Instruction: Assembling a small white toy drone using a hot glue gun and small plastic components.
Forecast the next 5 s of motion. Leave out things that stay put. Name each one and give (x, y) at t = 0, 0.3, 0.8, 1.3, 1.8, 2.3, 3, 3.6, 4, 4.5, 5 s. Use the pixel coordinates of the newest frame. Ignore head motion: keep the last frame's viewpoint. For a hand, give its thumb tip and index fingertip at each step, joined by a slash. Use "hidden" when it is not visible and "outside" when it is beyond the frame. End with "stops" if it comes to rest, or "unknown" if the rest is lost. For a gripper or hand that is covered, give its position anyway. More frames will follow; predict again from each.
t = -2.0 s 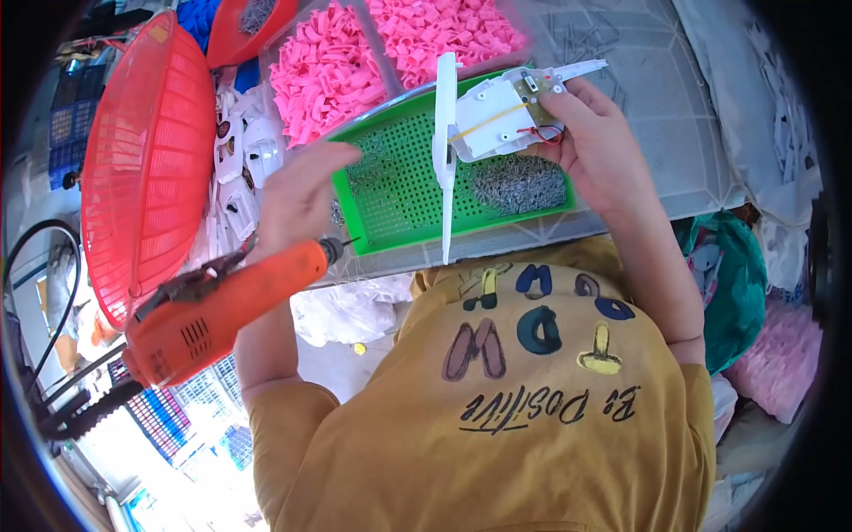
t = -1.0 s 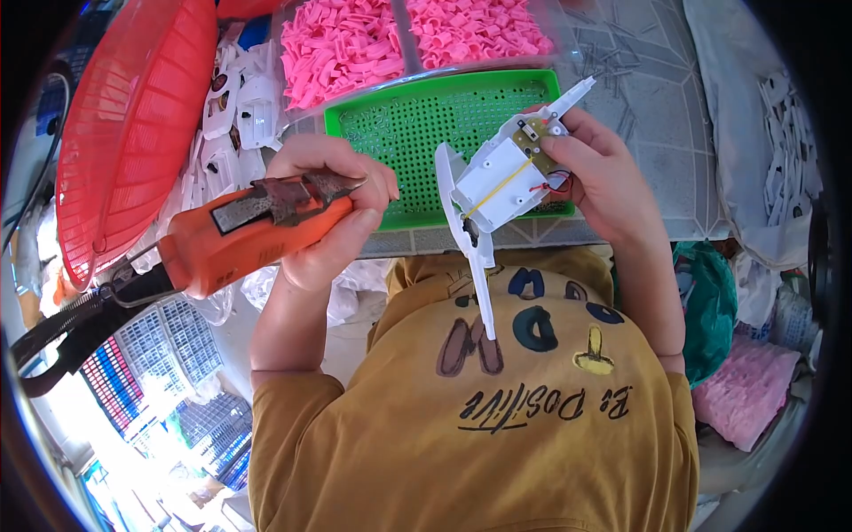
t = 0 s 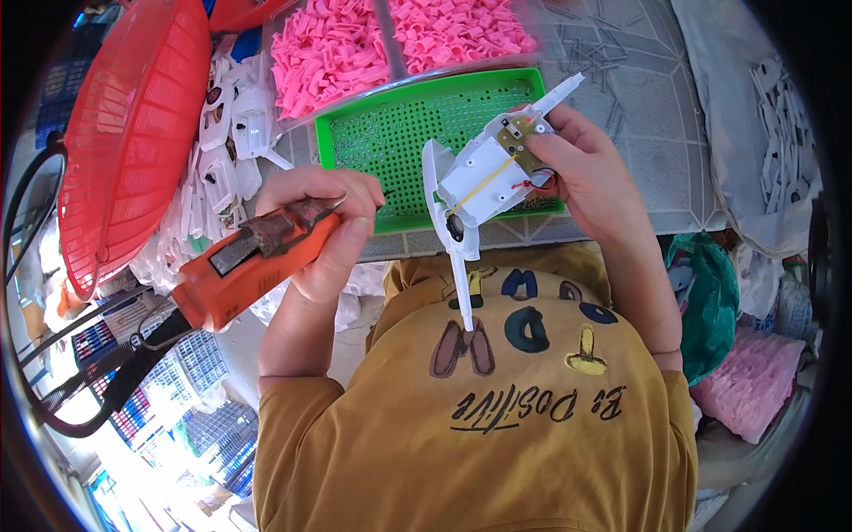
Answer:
orange electric screwdriver: (261, 259) (261, 263) (254, 270) (298, 301) (343, 231) (373, 231) (350, 277) (311, 342) stops
white toy shell with circuit board: (495, 169) (496, 170) (497, 164) (504, 154) (507, 153) (515, 143) (661, 171) (636, 176) (640, 167) (646, 163) (642, 178)
white toy cover with speaker: (446, 213) (446, 213) (447, 209) (458, 245) (454, 235) (459, 247) (642, 230) (618, 239) (618, 231) (625, 228) (615, 237)
left hand: (366, 224)/(331, 185) (365, 225)/(328, 188) (364, 215)/(318, 189) (558, 274)/(568, 189) (562, 223)/(563, 112) (582, 222)/(577, 146) (412, 376)/(515, 273) (634, 123)/(625, 109) (640, 131)/(627, 120) (641, 127)/(632, 118) (584, 67)/(592, 57)
right hand: (530, 134)/(506, 115) (533, 134)/(508, 116) (536, 131)/(509, 112) (523, 129)/(497, 117) (524, 132)/(500, 115) (521, 133)/(498, 114) (684, 141)/(663, 120) (653, 149)/(643, 127) (644, 159)/(643, 132) (650, 159)/(653, 135) (676, 149)/(633, 120)

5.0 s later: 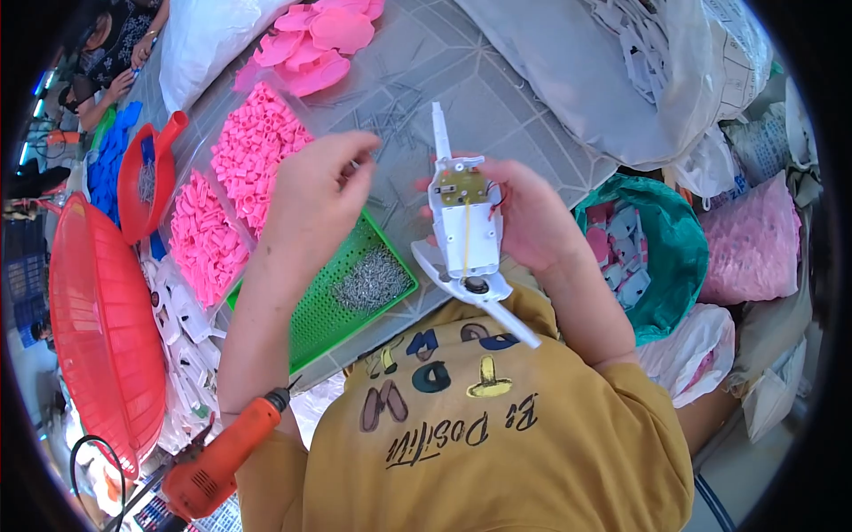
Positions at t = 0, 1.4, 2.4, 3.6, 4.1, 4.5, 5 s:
white toy shell with circuit board: (466, 215) (498, 222) (508, 230) (462, 250) (463, 256) stops
white toy cover with speaker: (466, 285) (493, 289) (502, 296) (467, 317) (468, 322) (470, 324) (472, 330)
left hand: (360, 162)/(364, 146) (387, 173)/(396, 156) (413, 143)/(420, 136) (416, 163)/(419, 151) (417, 165)/(420, 149) stops
right hand: (483, 165)/(435, 167) (513, 154)/(459, 167) (525, 163)/(478, 174) (451, 181)/(419, 181) (447, 180)/(424, 197) (441, 189)/(423, 204) (440, 192)/(421, 205)

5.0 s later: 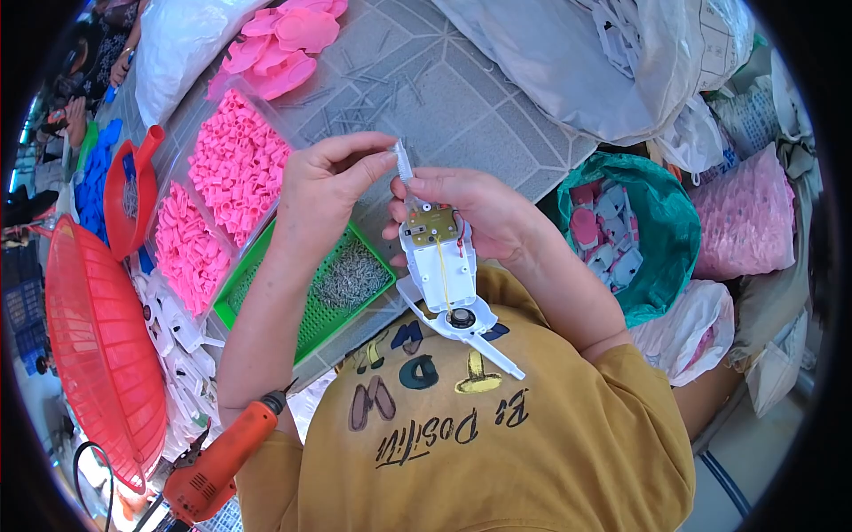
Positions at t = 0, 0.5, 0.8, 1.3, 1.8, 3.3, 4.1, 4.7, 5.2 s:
orange electric screwdriver: (222, 460) (222, 460) (173, 424) (182, 393) (193, 384) (213, 368) (219, 361) (221, 352) (225, 463)
white toy shell with circuit board: (438, 250) (436, 242) (433, 244) (434, 251) (424, 262) (415, 266) (414, 267) (415, 267) (438, 263)
white toy cover with speaker: (453, 319) (451, 308) (448, 298) (446, 305) (442, 318) (431, 329) (431, 329) (427, 332) (435, 330)
left hand: (385, 159)/(388, 143) (181, 480)/(142, 415) (208, 449)/(153, 369) (218, 352)/(196, 341) (230, 336)/(205, 334) (314, 324)/(270, 273) (321, 317)/(283, 271) (345, 284)/(321, 244) (280, 498)/(319, 432)
right hand: (410, 180)/(392, 195) (415, 167)/(396, 183) (407, 162)/(389, 174) (408, 174)/(392, 186) (397, 184)/(381, 196) (379, 195)/(367, 210) (380, 198)/(366, 210) (385, 195)/(367, 210) (441, 184)/(389, 201)

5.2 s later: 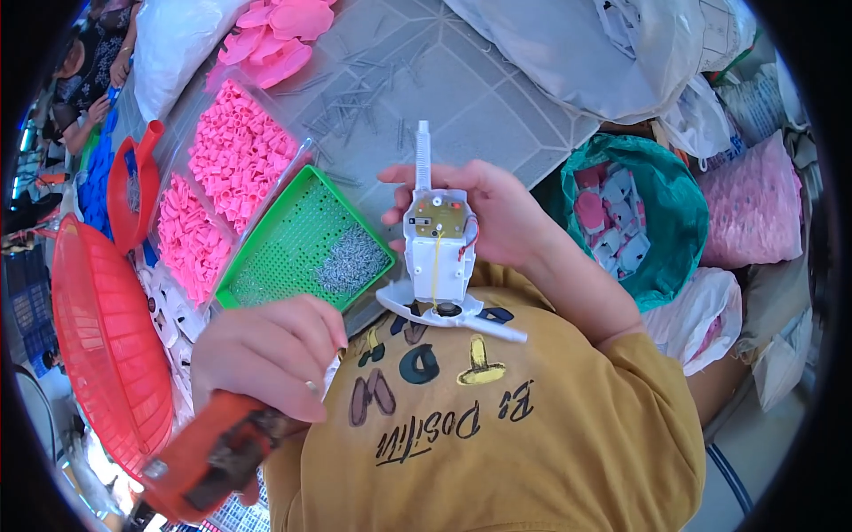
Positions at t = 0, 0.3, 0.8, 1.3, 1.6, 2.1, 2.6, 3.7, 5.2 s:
orange electric screwdriver: (224, 450) (241, 461) stops
white toy shell with circuit board: (439, 243) (439, 242) (435, 181) (477, 148) (477, 142) (456, 139) (458, 145) (428, 161) (408, 179)
white toy cover with speaker: (437, 313) (438, 308) (442, 253) (454, 209) (416, 184) (454, 232) (466, 232) (443, 227) (437, 234)
left hand: (271, 483)/(312, 415) (275, 453)/(375, 381) (446, 210)/(430, 202) (450, 256)/(432, 174) (439, 246)/(409, 130) (427, 274)/(458, 172) (427, 270)/(461, 195) (244, 140)/(238, 136) (395, 129)/(397, 123)
right hand: (441, 163)/(389, 182) (484, 178)/(406, 184) (456, 156)/(412, 133) (501, 126)/(454, 98) (488, 128)/(458, 94) (460, 153)/(446, 97) (461, 153)/(439, 110) (428, 167)/(404, 132) (404, 192)/(382, 147)

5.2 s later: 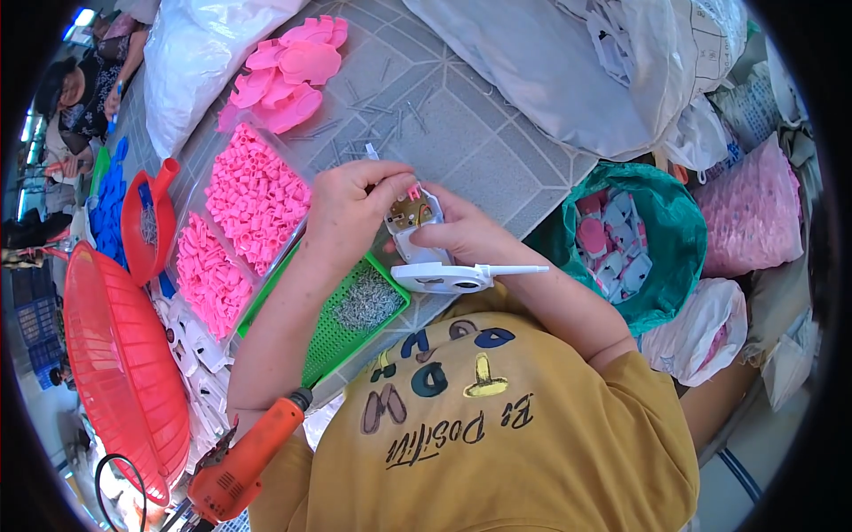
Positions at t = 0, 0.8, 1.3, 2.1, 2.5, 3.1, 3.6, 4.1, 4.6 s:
white toy cover with speaker: (446, 277) (445, 278) (452, 272) (455, 274) (444, 278) (443, 283) (441, 284) (441, 294) (441, 296)
small pink knob: (414, 192) (418, 190) (426, 176) (429, 170) (415, 169) (415, 172) (422, 177) stops
flat pink button piece: hidden hidden hidden hidden (374, 218) (380, 229) (388, 222) (386, 217) (391, 246)
left hand: (403, 181)/(405, 173) (405, 178)/(407, 167) (231, 206)/(226, 189) (234, 233)/(229, 216) (359, 215)/(360, 194) (374, 221)/(377, 207) (381, 216)/(380, 204) (384, 217)/(380, 199) (381, 215)/(376, 205)
right hand: (414, 240)/(392, 195) (415, 242)/(394, 192) (430, 231)/(402, 191) (432, 228)/(405, 188) (417, 232)/(386, 201) (415, 237)/(389, 196) (418, 243)/(397, 183) stops

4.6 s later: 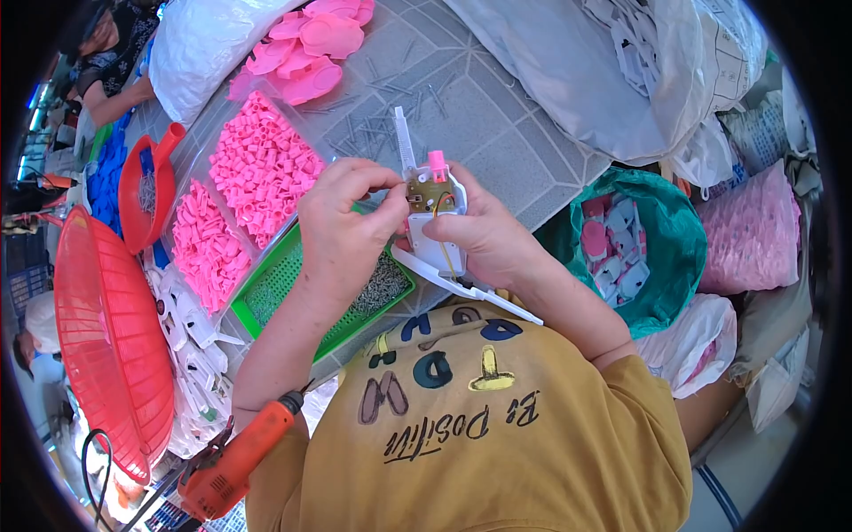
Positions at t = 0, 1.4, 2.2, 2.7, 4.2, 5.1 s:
white toy shell with circuit board: (434, 215) (445, 172) (431, 169) (436, 176) (483, 177) (457, 213)
white toy cover with speaker: (450, 281) (405, 177) (405, 177) (422, 179) (470, 183) (452, 230)
small pink knob: (437, 164) (446, 120) (431, 121) (444, 132) (519, 133) (471, 180)
flat pink button piece: (403, 226) (421, 147) (423, 146) hidden (444, 155) (414, 220)
left hand: (396, 193)/(392, 183) (411, 209)/(393, 157) (406, 211)/(403, 167) (430, 228)/(410, 166) (437, 229)/(411, 171) (420, 172)/(405, 129)
right hand: (426, 227)/(417, 171) (438, 157)/(433, 128) (427, 156)/(436, 139) (436, 159)/(436, 148) (496, 151)/(461, 118) (446, 214)/(437, 186)

